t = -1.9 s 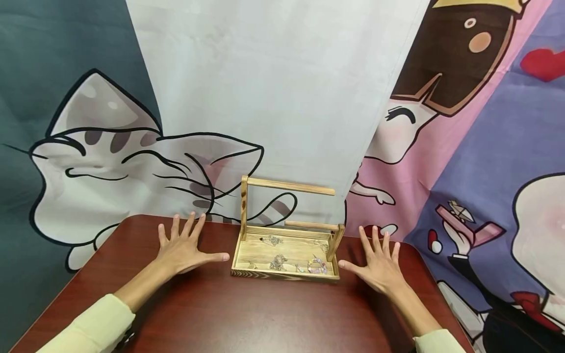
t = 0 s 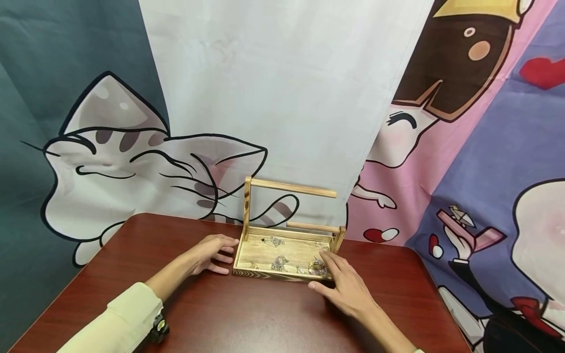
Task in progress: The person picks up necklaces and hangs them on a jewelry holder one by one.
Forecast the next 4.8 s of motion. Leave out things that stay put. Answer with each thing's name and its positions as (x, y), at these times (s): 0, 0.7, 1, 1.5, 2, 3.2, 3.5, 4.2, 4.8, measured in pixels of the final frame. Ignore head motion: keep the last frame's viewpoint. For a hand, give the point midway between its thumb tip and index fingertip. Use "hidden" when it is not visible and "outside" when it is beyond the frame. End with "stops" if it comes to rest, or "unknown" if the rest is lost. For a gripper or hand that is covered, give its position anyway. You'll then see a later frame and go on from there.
right hand: (315, 268) (301, 264) (298, 260) (298, 256) (298, 253) (293, 256) (284, 264) (276, 260) (284, 257)

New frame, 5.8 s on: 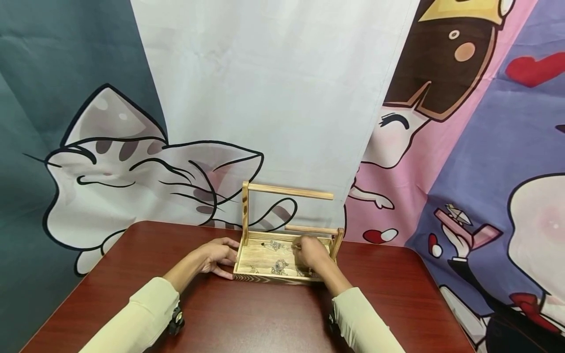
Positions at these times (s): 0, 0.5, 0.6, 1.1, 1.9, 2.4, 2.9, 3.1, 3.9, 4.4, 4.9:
right hand: (292, 251) (298, 255) (299, 256) (300, 256) (296, 243) (294, 238) (291, 239) (292, 240) (293, 243) (286, 247) (285, 241)

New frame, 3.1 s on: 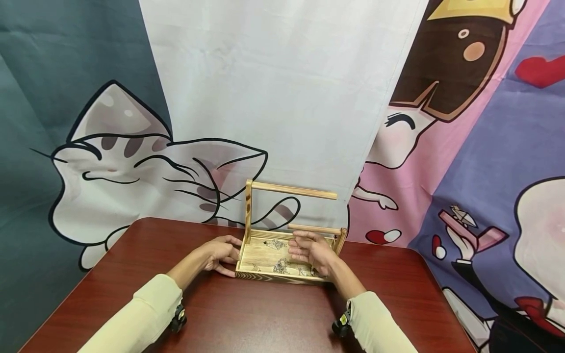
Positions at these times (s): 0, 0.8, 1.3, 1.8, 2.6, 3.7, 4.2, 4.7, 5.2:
thin gold chain necklace: hidden hidden hidden (294, 256) (291, 252) (298, 249) (306, 243) (313, 234) (322, 224)
right hand: (295, 239) (296, 242) (289, 246) (287, 240) (293, 234) (299, 227) (310, 217) (318, 205) (330, 190)

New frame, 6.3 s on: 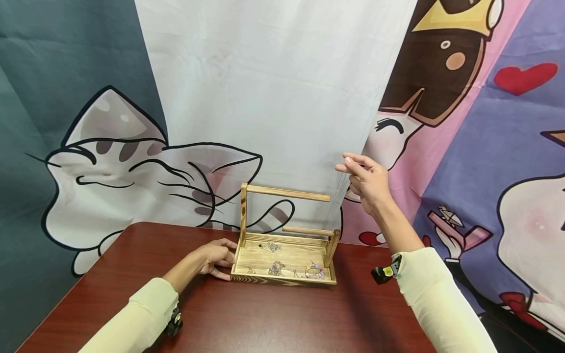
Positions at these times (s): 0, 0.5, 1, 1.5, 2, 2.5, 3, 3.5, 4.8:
thin gold chain necklace: (334, 199) (330, 208) (318, 216) (306, 220) (295, 221) (281, 222) (271, 223) (261, 225) (254, 224)
right hand: (346, 157) (334, 169) (321, 179) (310, 183) (297, 184) (284, 187) (271, 190) (258, 193) (244, 207)

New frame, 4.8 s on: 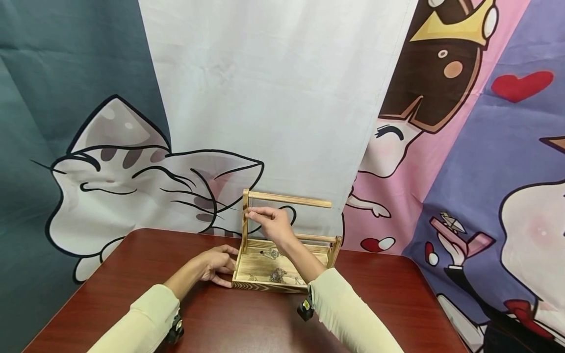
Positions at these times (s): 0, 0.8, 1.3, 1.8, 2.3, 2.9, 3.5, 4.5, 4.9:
right hand: (246, 212) (252, 230) (249, 246) (259, 252) (263, 256) (261, 258) (265, 262) (285, 264) (286, 262)

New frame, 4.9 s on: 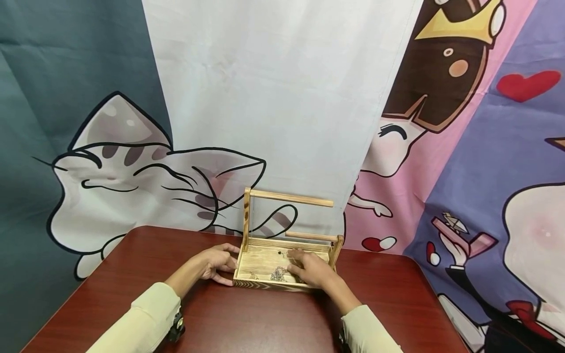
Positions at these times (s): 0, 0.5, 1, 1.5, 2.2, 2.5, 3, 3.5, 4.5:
silver necklace with black pendant: (285, 255) (286, 255) (286, 256) (287, 256) (289, 256) (290, 257) (296, 257) (295, 261) (299, 252)
right hand: (287, 261) (287, 258) (287, 259) (287, 258) (286, 253) (286, 252) (291, 250) (294, 248) (302, 224)

